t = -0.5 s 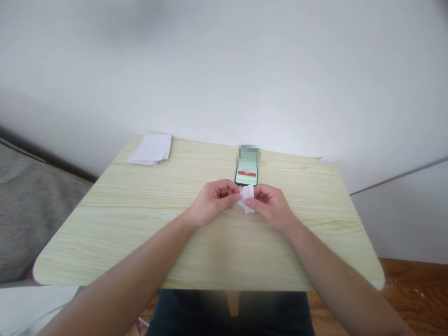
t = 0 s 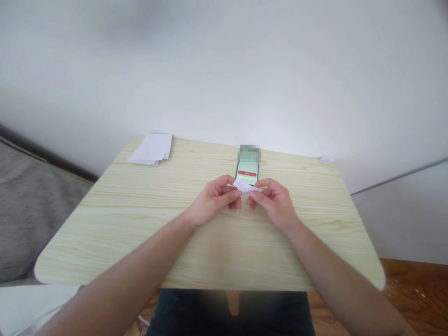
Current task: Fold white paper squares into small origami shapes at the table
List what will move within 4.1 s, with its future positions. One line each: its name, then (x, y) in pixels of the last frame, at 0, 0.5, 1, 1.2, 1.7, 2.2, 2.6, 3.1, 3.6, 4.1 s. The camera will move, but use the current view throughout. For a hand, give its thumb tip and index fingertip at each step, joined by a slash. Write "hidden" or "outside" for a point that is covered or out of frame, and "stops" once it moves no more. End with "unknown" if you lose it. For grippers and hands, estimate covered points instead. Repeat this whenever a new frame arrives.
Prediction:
left hand: (242, 193)/(239, 190) (243, 197)/(238, 191) (241, 191)/(234, 190) (242, 191)/(234, 191) (241, 192)/(235, 190) (244, 197)/(241, 193) (245, 196)/(243, 202) stops
right hand: (252, 194)/(254, 189) (249, 198)/(253, 191) (251, 193)/(254, 193) (250, 193)/(254, 193) (248, 196)/(251, 186) (248, 196)/(247, 197) (246, 197)/(246, 200) (246, 197)/(247, 201) (247, 196)/(247, 201) (248, 195)/(245, 198)

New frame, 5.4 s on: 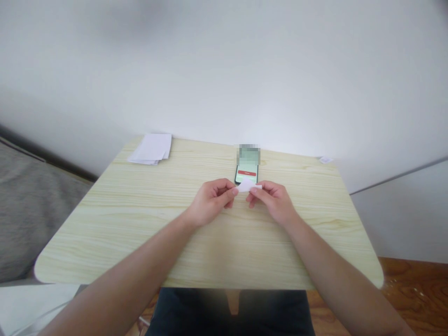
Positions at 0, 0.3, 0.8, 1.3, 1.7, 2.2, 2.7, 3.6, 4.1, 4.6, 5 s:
folded white origami paper: (246, 187) (246, 192) (242, 199) (243, 193) (244, 195) (245, 196) (245, 197) (248, 194) (251, 200) (250, 200) (247, 198)
left hand: (239, 191)/(236, 198) (240, 197)/(242, 191) (240, 196)/(246, 191) (241, 195)/(245, 196) (242, 196)/(245, 198) (242, 199)/(245, 200) (241, 199)/(242, 204) (243, 197)/(244, 188) (245, 202)/(247, 194) (244, 201)/(246, 195) (242, 196)/(239, 195)
right hand: (253, 189)/(251, 195) (251, 193)/(252, 201) (249, 198)/(248, 204) (249, 194)/(246, 197) (250, 196)/(245, 199) (249, 196)/(246, 195) (249, 199)/(249, 194) (249, 194)/(247, 194) (247, 200)/(250, 200) (247, 200)/(249, 199) (253, 193)/(250, 188)

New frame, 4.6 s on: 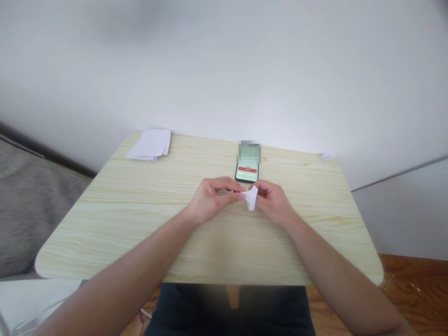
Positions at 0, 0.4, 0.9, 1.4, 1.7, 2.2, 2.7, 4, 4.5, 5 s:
folded white origami paper: (251, 197) (247, 194) (242, 197) (242, 196) (246, 190) (246, 191) (247, 191) (246, 188) (245, 193) (245, 197)
left hand: (244, 197)/(247, 192) (242, 192)/(239, 191) (242, 192)/(240, 193) (241, 189)/(240, 190) (243, 195)/(245, 189) (244, 198)/(246, 198) (245, 199)/(248, 199) (243, 191)/(244, 189) (244, 194)/(243, 189) (240, 192)/(242, 193)
right hand: (247, 197)/(249, 196) (253, 189)/(250, 185) (247, 195)/(247, 194) (244, 196)/(246, 197) (248, 190)/(250, 194) (249, 190)/(253, 189) (248, 196)/(251, 188) (247, 194)/(248, 191) (248, 193)/(251, 200) (245, 192)/(250, 202)

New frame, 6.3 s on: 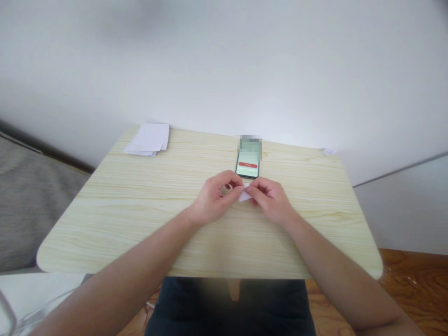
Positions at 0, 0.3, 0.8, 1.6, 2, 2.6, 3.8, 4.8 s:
folded white origami paper: (244, 194) (244, 186) (245, 187) (246, 188) (246, 185) (251, 171) (265, 98) (285, 92)
left hand: (242, 188)/(244, 189) (244, 187)/(243, 185) (246, 189)/(245, 191) (243, 186)/(241, 189) (242, 184)/(240, 186) (246, 172)/(243, 172) (250, 116)/(251, 94) (274, 106)/(275, 96)
right hand: (247, 188)/(250, 197) (246, 189)/(245, 190) (247, 188)/(248, 189) (249, 187)/(251, 189) (247, 189)/(251, 193) (250, 178)/(252, 177) (276, 106)/(277, 94) (300, 103)/(298, 91)

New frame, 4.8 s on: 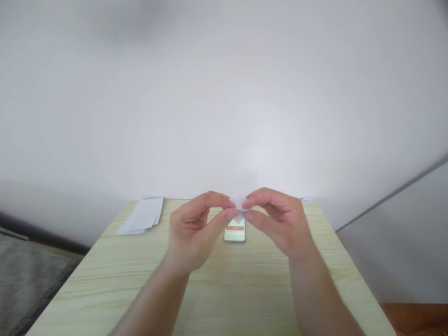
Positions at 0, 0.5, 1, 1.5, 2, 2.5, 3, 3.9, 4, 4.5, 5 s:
left hand: (234, 213)/(233, 208) (230, 213)/(228, 207) (230, 211)/(222, 206) (229, 210)/(227, 202) (232, 208)/(234, 207) (232, 207)/(233, 206) (228, 202)/(229, 207) (231, 204)/(231, 209) (235, 207)/(233, 211) (233, 213)/(233, 223) (229, 216)/(229, 228)
right hand: (247, 214)/(245, 208) (244, 211)/(247, 208) (242, 209)/(250, 208) (237, 211)/(241, 213) (236, 209)/(241, 215) (236, 208)/(242, 214) (236, 211)/(236, 210) (244, 206)/(243, 212) (243, 208)/(244, 215) (235, 217)/(236, 222) (236, 215)/(238, 223)

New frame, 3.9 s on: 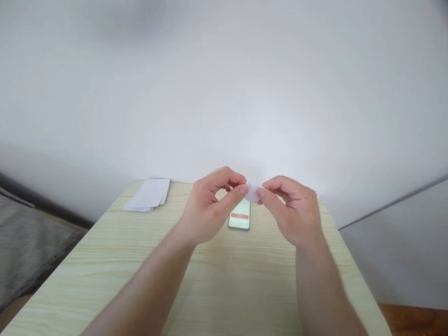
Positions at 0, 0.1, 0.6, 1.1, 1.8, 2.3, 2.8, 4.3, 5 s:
left hand: (249, 186)/(247, 192) (252, 190)/(249, 194) (251, 195)/(249, 205) (246, 198)/(245, 209) (246, 189)/(248, 190) (244, 192)/(245, 184) (250, 199)/(251, 192) (248, 193)/(244, 189) (247, 195)/(247, 199)
right hand: (261, 190)/(259, 196) (260, 192)/(260, 199) (253, 199)/(251, 205) (253, 197)/(254, 206) (259, 195)/(261, 187) (261, 195)/(262, 185) (259, 197)/(261, 188) (253, 189)/(254, 186) (256, 190)/(258, 190)

